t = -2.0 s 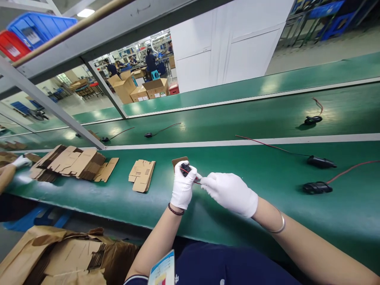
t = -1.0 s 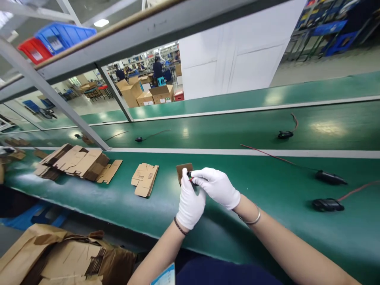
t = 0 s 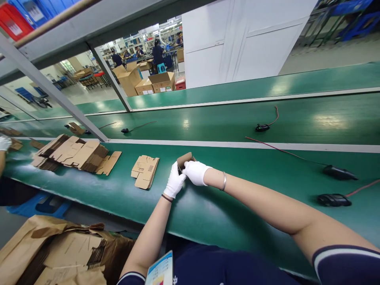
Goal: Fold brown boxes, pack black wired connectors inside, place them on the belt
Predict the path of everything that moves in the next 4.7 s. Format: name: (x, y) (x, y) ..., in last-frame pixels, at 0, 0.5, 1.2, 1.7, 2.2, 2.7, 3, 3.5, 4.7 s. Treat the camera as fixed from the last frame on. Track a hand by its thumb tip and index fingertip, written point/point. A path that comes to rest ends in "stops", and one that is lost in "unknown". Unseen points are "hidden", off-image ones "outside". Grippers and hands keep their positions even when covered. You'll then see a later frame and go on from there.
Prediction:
small brown cardboard box: (185, 163) (183, 151) (178, 114) stops
small brown cardboard box: (145, 171) (145, 171) (151, 167) (183, 177) (199, 180) (213, 191) (202, 191) (204, 178) (201, 165)
left hand: (187, 171)/(182, 159) (183, 172)/(176, 153) (145, 149)/(135, 146) (171, 160)/(172, 153) (186, 164)/(190, 158) (191, 166)/(187, 166) (180, 161)/(178, 164) (194, 164)/(194, 163) (198, 175)/(183, 159)
right hand: (191, 176)/(187, 175) (187, 165)/(186, 166) (174, 144)/(174, 135) (193, 151)/(186, 150) (197, 156)/(194, 150) (210, 151)/(201, 153) (206, 165)/(194, 161) (204, 164)/(201, 163) (196, 175)/(192, 172)

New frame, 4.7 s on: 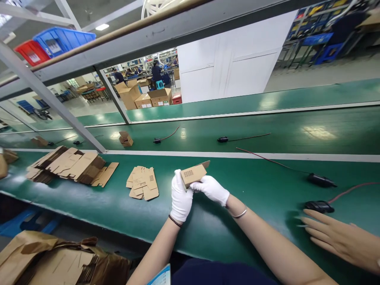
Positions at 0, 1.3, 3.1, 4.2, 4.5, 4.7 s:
small brown cardboard box: (194, 174) (181, 173) (181, 173) (181, 173) (181, 177) (178, 174)
black connector with red wire: (223, 139) (188, 166) (191, 180) (184, 173) (179, 179) hidden
left hand: (192, 184)/(177, 169) (186, 163)/(187, 158) unknown
right hand: (190, 184)/(186, 181) (200, 174)/(192, 167) (192, 189)/(187, 183) (186, 174)/(186, 175) (184, 177)/(183, 177) (182, 178)/(181, 179)

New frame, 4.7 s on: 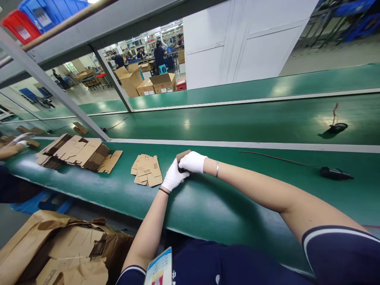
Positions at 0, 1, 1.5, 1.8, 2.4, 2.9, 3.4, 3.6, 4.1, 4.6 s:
small brown cardboard box: (183, 162) (197, 120) (151, 107) stops
small brown cardboard box: (148, 169) (149, 171) (190, 171) (200, 176) (196, 169) (196, 171) (197, 165) (177, 153) (190, 158) (181, 165)
left hand: (188, 173)/(184, 157) (155, 163)/(136, 155) (179, 160)/(179, 154) (187, 163)/(181, 164) (181, 154)/(180, 151) (189, 159)/(190, 159) (199, 164)/(195, 157) (170, 160)/(168, 151) (186, 165)/(170, 152) (182, 171)/(164, 155)
right hand: (186, 167)/(185, 167) (197, 129)/(195, 129) (181, 148)/(179, 141) (203, 148)/(193, 148) (197, 156)/(190, 151) (199, 160)/(193, 156) (202, 157)/(197, 154) (200, 153)/(190, 152) (191, 168)/(185, 171) (238, 122)/(236, 126)

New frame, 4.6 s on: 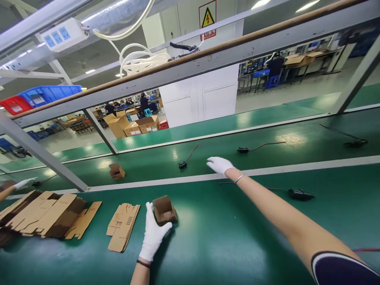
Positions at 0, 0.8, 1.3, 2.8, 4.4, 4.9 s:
small brown cardboard box: (164, 211) (162, 209) (162, 209) (162, 209) (148, 216) (156, 176)
black connector with red wire: (243, 150) (198, 165) (153, 247) (146, 252) (140, 228) hidden
small brown cardboard box: (123, 226) (123, 226) (123, 226) (123, 226) (123, 226) (126, 217)
left hand: (166, 218)/(147, 201) (191, 200)/(183, 189) (177, 213)/(178, 201) (182, 222)/(170, 201) (167, 221)/(162, 205) (134, 225)/(113, 215)
right hand: (209, 158)/(209, 161) (198, 170)/(198, 164) (190, 210)/(192, 209) (175, 225)/(170, 221) (164, 213)/(164, 213) (170, 181)/(172, 181)

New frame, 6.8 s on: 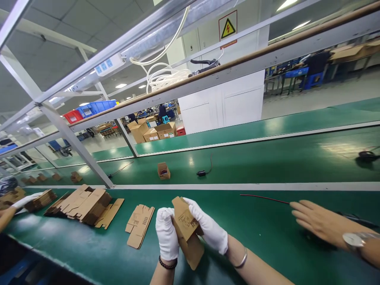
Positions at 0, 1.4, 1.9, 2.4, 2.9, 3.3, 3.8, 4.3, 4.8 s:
small brown cardboard box: (188, 230) (189, 220) (178, 210) (185, 210) (187, 213) (175, 211) stops
black connector with red wire: (367, 156) (367, 156) (367, 156) (367, 156) (367, 156) (248, 163) (222, 174) (177, 205) (194, 226)
left hand: (168, 210)/(172, 216) (193, 220)/(187, 206) (182, 222)/(164, 206) (189, 224)/(170, 209) (187, 225)/(175, 203) (163, 223)/(147, 211) (217, 207)/(198, 188) (187, 201)/(188, 194) (214, 228)/(201, 202)
right hand: (191, 205)/(183, 202) (196, 211)/(192, 203) (189, 208)/(180, 200) (186, 219)/(181, 216) (199, 199)/(197, 198) (243, 162)/(243, 161) (228, 172)/(227, 170) (212, 221)/(209, 216) (201, 203)/(200, 206)

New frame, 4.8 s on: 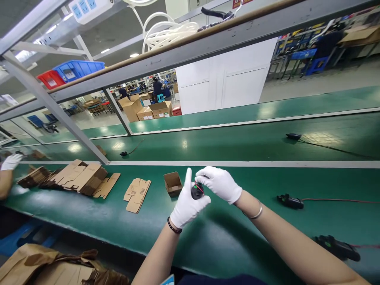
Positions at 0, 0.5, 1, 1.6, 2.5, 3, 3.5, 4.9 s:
small brown cardboard box: (173, 184) (173, 184) (173, 184) (173, 184) (173, 181) (185, 145) (175, 148) (175, 148)
black connector with red wire: (197, 191) (187, 189) (171, 189) (160, 191) (158, 185) hidden hidden hidden
small brown cardboard box: (137, 194) (137, 194) (137, 194) (137, 194) (137, 194) (137, 190) (131, 190) (187, 201)
left hand: (209, 194)/(197, 174) (202, 192)/(196, 178) (188, 187)/(177, 173) (182, 192)/(164, 175) (171, 195)/(166, 178) (139, 201)/(125, 193) (135, 194)/(116, 194) (172, 181)/(171, 187)
right hand: (198, 175)/(196, 178) (195, 187)/(196, 189) (187, 190)/(181, 186) (178, 184)/(176, 184) (175, 189)/(176, 189) (182, 153)/(183, 149) (176, 176)/(173, 170) (191, 171)/(184, 171)

